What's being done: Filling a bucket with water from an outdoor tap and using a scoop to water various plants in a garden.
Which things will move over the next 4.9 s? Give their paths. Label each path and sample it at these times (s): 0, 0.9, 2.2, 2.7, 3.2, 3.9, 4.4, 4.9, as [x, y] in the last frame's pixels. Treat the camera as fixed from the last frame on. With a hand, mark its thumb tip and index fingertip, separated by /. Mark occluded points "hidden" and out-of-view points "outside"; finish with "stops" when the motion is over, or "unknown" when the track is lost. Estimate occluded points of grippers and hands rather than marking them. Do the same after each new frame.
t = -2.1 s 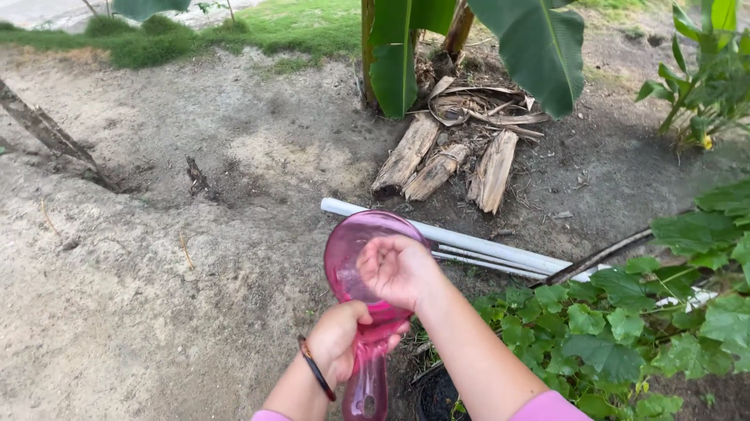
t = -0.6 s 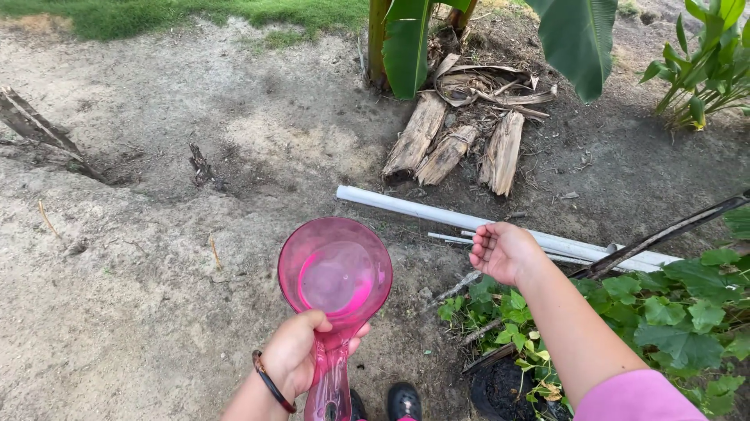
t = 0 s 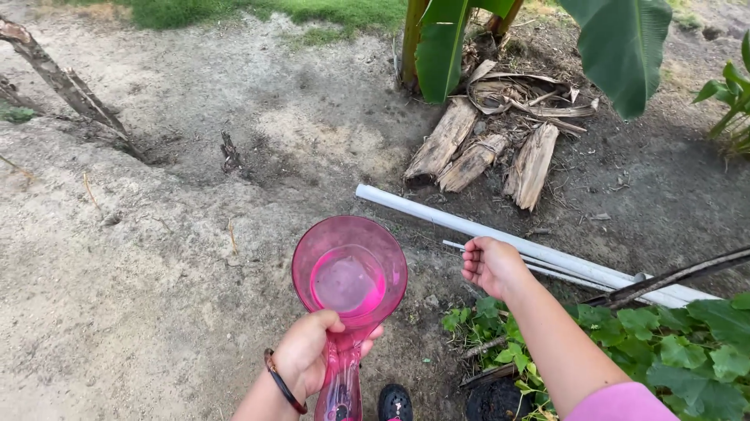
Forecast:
translucent pink water scoop: [348, 291] [411, 282] [263, 275] [278, 270] [308, 276] [389, 275] [343, 279] [306, 274]
left hand: [341, 324]/[363, 316] [408, 316]/[428, 309] [260, 305]/[285, 296] [271, 302]/[297, 296] [302, 308]/[327, 300] [383, 312]/[403, 301] [342, 310]/[363, 302] [308, 303]/[329, 294]
right hand: [475, 242]/[471, 248] [408, 250]/[403, 252] [358, 225]/[343, 233] [396, 235]/[384, 243] [418, 242]/[408, 251] [373, 245]/[362, 248] [427, 231]/[423, 232] [443, 249]/[430, 257]

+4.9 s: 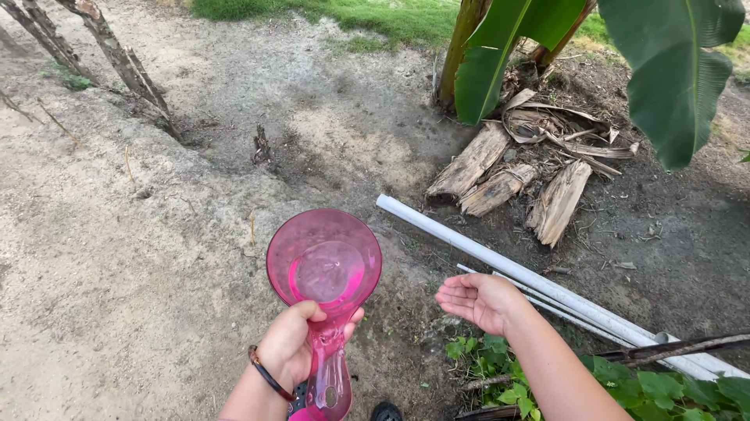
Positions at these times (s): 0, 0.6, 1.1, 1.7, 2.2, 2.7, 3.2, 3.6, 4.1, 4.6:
translucent pink water scoop: [325, 283] [245, 293] [241, 278] [390, 297] [266, 271] [115, 250] [130, 239] [140, 248] [230, 237] [248, 207]
left hand: [323, 312]/[344, 306] [245, 324]/[269, 315] [237, 310]/[261, 300] [379, 337]/[389, 314] [260, 305]/[283, 290] [110, 279]/[144, 270] [122, 268]/[158, 262] [132, 276]/[165, 270] [212, 270]/[231, 247] [236, 237]/[247, 221]
right hand: [464, 278]/[449, 285] [370, 240]/[359, 248] [342, 216]/[330, 224] [383, 267]/[370, 274] [320, 220]/[315, 222] [304, 207]/[291, 211] [286, 195]/[274, 203] [287, 201]/[278, 210] [194, 221]/[186, 225] [239, 198]/[227, 200]

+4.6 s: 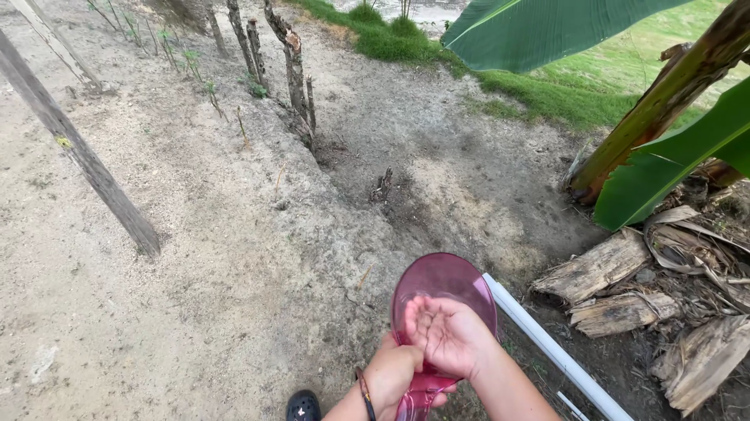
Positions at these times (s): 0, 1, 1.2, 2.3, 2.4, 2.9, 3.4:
translucent pink water scoop: [439, 322] [237, 222] [225, 206] [304, 121] [309, 109] [298, 83] [262, 59]
left hand: [425, 357]/[429, 332] [228, 245]/[252, 247] [215, 228]/[239, 231] [280, 156]/[289, 160] [294, 149]/[301, 151] [316, 150]/[321, 152] [286, 127]/[291, 128]
right hand: [428, 303]/[417, 303] [389, 200]/[376, 202] [376, 189]/[365, 191] [303, 162]/[310, 158] [308, 152]/[316, 146] [296, 119]/[308, 114] [258, 92]/[270, 86]

